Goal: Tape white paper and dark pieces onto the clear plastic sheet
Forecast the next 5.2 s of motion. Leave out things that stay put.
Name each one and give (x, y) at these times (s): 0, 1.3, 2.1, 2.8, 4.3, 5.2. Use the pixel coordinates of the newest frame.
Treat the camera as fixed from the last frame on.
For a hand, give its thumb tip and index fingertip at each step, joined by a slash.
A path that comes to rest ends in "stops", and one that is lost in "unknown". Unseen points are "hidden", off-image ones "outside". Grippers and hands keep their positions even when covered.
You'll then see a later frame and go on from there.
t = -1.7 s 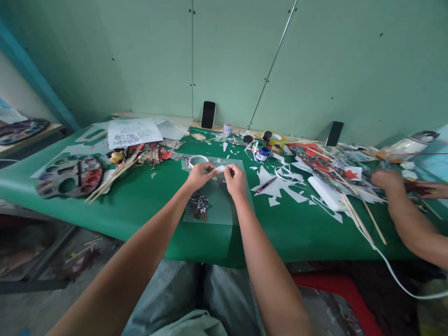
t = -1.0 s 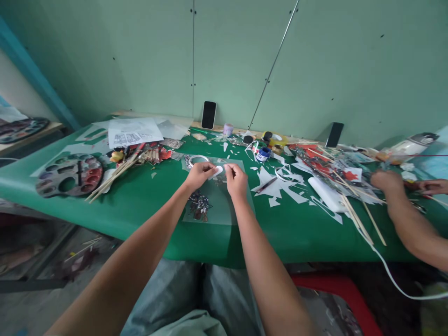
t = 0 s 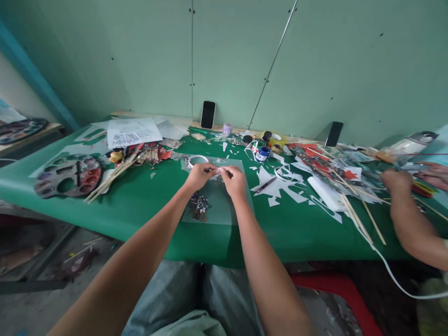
white tape roll: (198, 161) (198, 161) (198, 161) (225, 148) (231, 156) (231, 156)
white paper piece: (216, 172) (187, 151) (206, 159) hidden hidden hidden
left hand: (223, 170)/(220, 173) (187, 150)/(192, 154) (205, 161)/(206, 162) (176, 150)/(168, 149) (175, 156)/(172, 156) (189, 177)/(189, 172)
right hand: (221, 168)/(217, 171) (246, 167)/(246, 168) (232, 169)/(229, 177) (227, 152)/(226, 155) (194, 161)/(198, 168) (194, 174)/(195, 171)

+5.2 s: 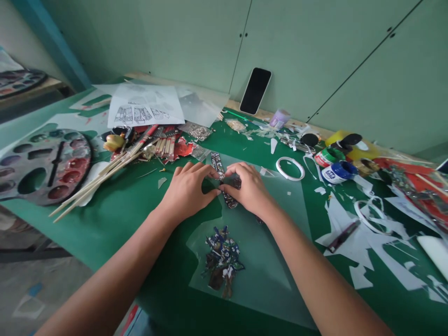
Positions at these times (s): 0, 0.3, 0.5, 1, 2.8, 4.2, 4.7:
clear plastic sheet: (252, 238) (252, 238) (252, 238) (252, 238) (252, 238) (254, 201) (267, 233)
left hand: (215, 191)/(216, 180) (216, 191)/(225, 187) (217, 191)/(223, 183) (215, 203)/(231, 194) (311, 278)/(280, 270) (236, 262)/(257, 243) (261, 296)/(281, 260)
right hand: (223, 185)/(226, 179) (224, 189)/(227, 180) (226, 196)/(231, 184) (230, 206)/(232, 183) (266, 177)/(263, 193) (259, 203)/(261, 199) (345, 210)/(339, 208)

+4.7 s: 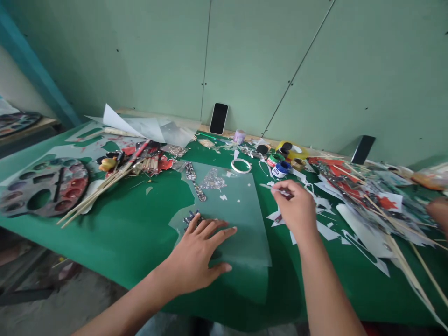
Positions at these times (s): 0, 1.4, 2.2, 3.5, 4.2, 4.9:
white tape roll: (241, 165) (236, 158) (226, 161) (206, 154) stops
left hand: (226, 256)/(237, 230) (207, 161)/(203, 163) (229, 161)/(225, 167) (215, 171)/(215, 162) (221, 162)/(223, 155) (236, 184)/(232, 186)
right hand: (275, 192)/(272, 191) (238, 166)/(237, 168) (236, 155)/(232, 158) (231, 156)/(234, 156) (231, 165)/(233, 165) (241, 190)/(241, 188)

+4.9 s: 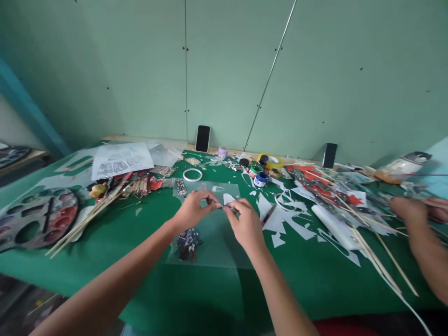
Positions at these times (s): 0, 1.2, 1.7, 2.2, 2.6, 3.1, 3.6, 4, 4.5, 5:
clear plastic sheet: (210, 227) (208, 199) (208, 200) (209, 197) stops
wide dark patterned cutout: hidden hidden (211, 223) (233, 226) (234, 227) (236, 225) (233, 226) (229, 223) (228, 223) (218, 213)
narrow dark patterned cutout: hidden hidden hidden (250, 251) (250, 251) (250, 251) (250, 251) (250, 251) (250, 251) (226, 238)
left hand: (219, 200)/(216, 202) (193, 224)/(208, 214) (195, 220)/(210, 209) (199, 217)/(213, 207) stops
right hand: (224, 205)/(225, 203) (198, 203)/(201, 192) (204, 224)/(205, 214) (245, 211)/(237, 205) (238, 228)/(231, 222) (245, 205)/(243, 208) (236, 224)/(240, 222) (243, 207)/(239, 206) (233, 220)/(237, 204) (213, 210)/(209, 204)

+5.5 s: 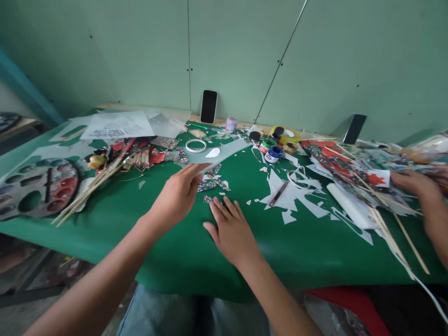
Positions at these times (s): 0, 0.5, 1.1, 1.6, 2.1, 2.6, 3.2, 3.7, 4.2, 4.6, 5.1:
white tape roll: (196, 146) (196, 146) (206, 139) (216, 143) (215, 144) (211, 145) (213, 144) (197, 146) stops
white paper piece: (214, 152) (214, 152) (214, 152) (214, 152) (214, 152) (214, 152) (214, 152) (214, 152) (214, 152) (214, 152) (216, 180)
clear plastic sheet: (211, 159) (218, 187) stops
left hand: (200, 174)/(211, 163) (230, 228)/(231, 205) (203, 146)/(204, 148) (219, 155)/(223, 149) (220, 155)/(222, 153) (217, 153)/(219, 154) (217, 148)/(219, 153) (219, 145)/(221, 149) (218, 159)/(218, 161) (218, 154)/(219, 154) (226, 216)/(225, 199)
right hand: (204, 222)/(207, 203) (270, 170)/(265, 168) (218, 156)/(214, 162) (221, 150)/(217, 137) (221, 152)/(223, 148) (222, 152)/(221, 149) (226, 143)/(225, 148) (224, 151)/(217, 142) (224, 154)/(223, 156) (227, 153)/(228, 157) (229, 179)/(228, 184)

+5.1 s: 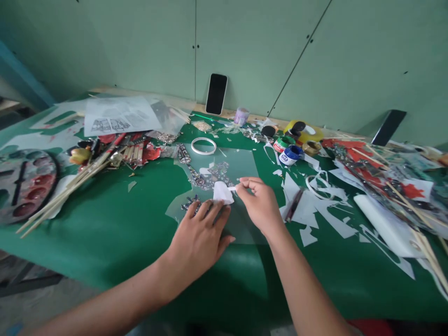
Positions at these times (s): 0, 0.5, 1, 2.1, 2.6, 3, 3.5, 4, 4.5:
white tape roll: (204, 146) (204, 146) (204, 146) (204, 146) (215, 150) (210, 151) (206, 150) (202, 151) hidden
left hand: (231, 232)/(231, 209) (226, 221)/(226, 208) (225, 216)/(222, 205) (216, 185)/(221, 179) (212, 158)/(215, 158) (219, 159)/(216, 164) (215, 162)/(217, 162) (206, 159)/(211, 155) (217, 153)/(215, 158)
right hand: (237, 185)/(235, 191) (226, 185)/(224, 188) (228, 186)/(225, 188) (232, 172)/(232, 172) (222, 157)/(218, 149) (224, 157)/(223, 160) (220, 161)/(218, 163) (235, 149)/(227, 147) (227, 151)/(219, 150)

